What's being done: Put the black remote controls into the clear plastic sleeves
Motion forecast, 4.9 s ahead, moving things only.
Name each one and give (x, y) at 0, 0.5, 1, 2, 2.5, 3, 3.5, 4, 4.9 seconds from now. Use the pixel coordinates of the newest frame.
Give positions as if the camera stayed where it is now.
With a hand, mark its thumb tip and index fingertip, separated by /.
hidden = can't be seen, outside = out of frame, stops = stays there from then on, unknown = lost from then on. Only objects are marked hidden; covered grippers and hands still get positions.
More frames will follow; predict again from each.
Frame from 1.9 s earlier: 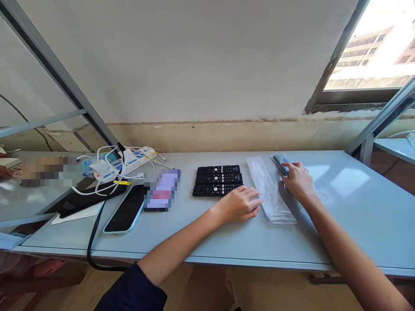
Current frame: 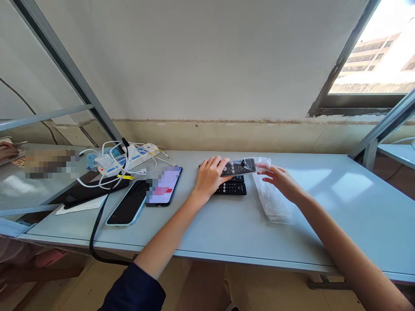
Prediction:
black remote control: (232, 168) (236, 172) (238, 171) (268, 181) (235, 195) (227, 200) (221, 207) (219, 200) (225, 203)
clear plastic sleeve: (243, 166) (242, 172) (244, 172) (213, 140) (219, 141) (231, 141) (235, 143) (245, 161) (252, 185)
left hand: (231, 171)/(229, 162) (232, 177)/(232, 164) (232, 176)/(231, 164) (200, 154)/(201, 158) (205, 155)/(204, 161) (213, 156)/(211, 163) (215, 158)/(213, 164) (221, 166)/(220, 168) (220, 172)/(239, 162)
right hand: (264, 166)/(254, 168) (257, 172)/(252, 178) (259, 174)/(257, 180) (283, 156)/(280, 164) (252, 174)/(251, 181) (240, 202)/(240, 191) (236, 211)/(240, 205) (233, 201)/(241, 202) (257, 182)/(253, 184)

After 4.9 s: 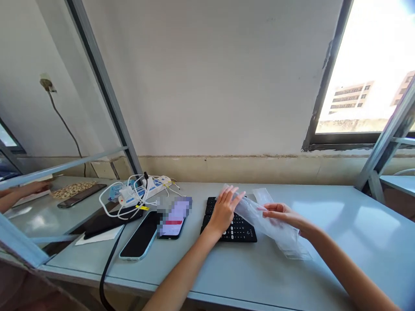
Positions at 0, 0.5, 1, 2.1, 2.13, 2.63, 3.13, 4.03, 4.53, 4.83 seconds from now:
black remote control: (233, 236) (233, 236) (233, 236) (237, 234) (238, 234) (272, 235) (289, 233) (276, 230) (278, 227) (281, 218)
black remote control: (215, 202) (215, 202) (215, 202) (231, 200) (232, 199) (255, 201) (264, 196) (272, 194) stops
black remote control: (226, 212) (226, 212) (226, 212) (234, 209) (234, 210) (260, 212) (266, 208) (278, 203) stops
black remote control: (233, 224) (233, 224) (233, 224) (235, 220) (235, 220) (264, 224) (274, 219) (282, 212) stops
clear plastic sleeve: (258, 216) (278, 214) (280, 221) hidden hidden hidden hidden hidden hidden hidden
stack of clear plastic sleeves: (280, 226) (280, 226) (280, 226) (281, 219) (281, 215) (293, 201) (296, 202) (244, 204) (246, 207) (251, 206)
left hand: (228, 203)/(244, 193) (241, 210)/(239, 196) (248, 219)/(238, 201) (241, 213)/(232, 198) (242, 213)/(233, 198) (269, 213)/(264, 197) (282, 201)/(276, 190) (243, 202)/(250, 205) (242, 213)/(246, 215) (251, 214)/(252, 216)
right hand: (261, 212)/(259, 215) (279, 199)/(269, 196) (277, 207)/(273, 202) (272, 210)/(275, 209) (273, 206)/(275, 206) (288, 190)/(288, 191) (294, 188)/(292, 193) (264, 206)/(267, 205) (271, 235)/(259, 214) (268, 225)/(263, 212)

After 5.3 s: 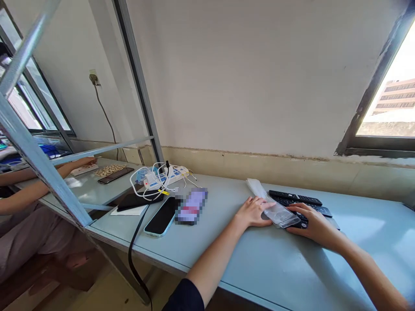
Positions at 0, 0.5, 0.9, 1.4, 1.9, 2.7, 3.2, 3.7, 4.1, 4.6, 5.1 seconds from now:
black remote control: (307, 227) (303, 225) (318, 235) (321, 234) (321, 207) (308, 209) (306, 210) (313, 210) (307, 200) (285, 200) (294, 199)
clear plastic sleeve: hidden hidden hidden hidden hidden hidden hidden hidden hidden (272, 215) (281, 221)
stack of clear plastic sleeves: (272, 204) (267, 196) (272, 203) (278, 204) (279, 204) (277, 205) (278, 208) (279, 208) (277, 207) (273, 201) (273, 201)
left hand: (272, 223)/(274, 205) (256, 201)/(268, 200) (256, 202)/(272, 204) (264, 209)/(275, 208) (261, 200)/(269, 203) (267, 214)/(274, 213) (274, 222)/(284, 209) (286, 238)/(284, 211) (279, 227)/(283, 213) (270, 215)/(273, 216) (285, 236)/(288, 215)
right hand: (286, 227)/(281, 211) (293, 225)/(292, 221) (305, 232)/(302, 224) (296, 215)/(300, 218) (311, 196)/(312, 204) (300, 205)/(298, 204) (299, 208)/(301, 202) (297, 209)/(302, 207) (294, 198)/(294, 203) (279, 201)/(283, 203) (286, 198)/(284, 200)

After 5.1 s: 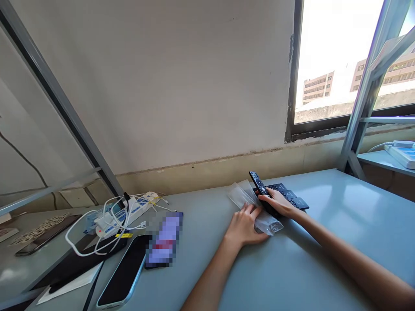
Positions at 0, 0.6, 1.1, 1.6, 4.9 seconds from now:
black remote control: (265, 194) (277, 179) (271, 182) (264, 188) hidden
clear plastic sleeve: (259, 219) (260, 214) (221, 224) (222, 253) (214, 232)
left hand: (266, 234)/(264, 211) (255, 213)/(263, 199) (207, 220)/(223, 199) (190, 283)/(190, 240) (230, 216)/(235, 225)
right hand: (257, 194)/(257, 196) (266, 181)/(270, 182) (254, 186)/(267, 186) (246, 195)/(258, 192) unknown

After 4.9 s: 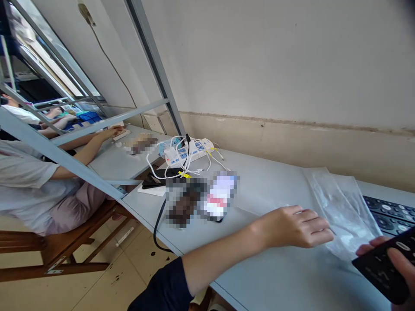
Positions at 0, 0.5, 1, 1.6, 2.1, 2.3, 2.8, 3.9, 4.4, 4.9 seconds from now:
black remote control: hidden hidden (384, 228) (380, 234) (385, 231) (388, 229) (381, 231) (374, 225) hidden hidden
clear plastic sleeve: (279, 225) (278, 215) (286, 218) (285, 219) (284, 220) (282, 220) (297, 233) (290, 231) (288, 205) (283, 209)
left hand: (319, 226)/(316, 235) (304, 220)/(306, 224) (311, 234)/(308, 226) (314, 240)/(314, 234) (313, 238)/(313, 234) (320, 250)/(320, 236) (219, 221)/(217, 209) (304, 259)/(319, 247) (301, 207)/(307, 214) (310, 224)/(310, 225)

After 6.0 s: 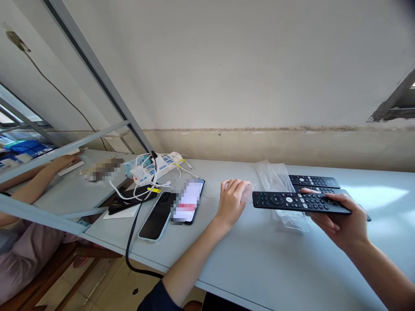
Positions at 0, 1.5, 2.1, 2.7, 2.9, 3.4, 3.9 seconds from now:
black remote control: (301, 201) (284, 197) (256, 210) (242, 205) (244, 200) (229, 189) (227, 185)
clear plastic sleeve: (231, 192) (249, 195) (258, 210) (258, 210) (259, 203) (238, 191) (235, 187)
left hand: (244, 188)/(250, 188) (263, 204)/(256, 187) (270, 226)/(270, 198) (272, 224)/(275, 200) (257, 210)/(265, 191) (232, 195)/(247, 185) (226, 196)/(244, 184)
right hand: (323, 190)/(300, 190) (312, 186)/(278, 187) (276, 210)/(266, 195) (277, 206)/(271, 196) (284, 200)/(275, 195) (294, 196)/(284, 196) (298, 199)/(287, 199)

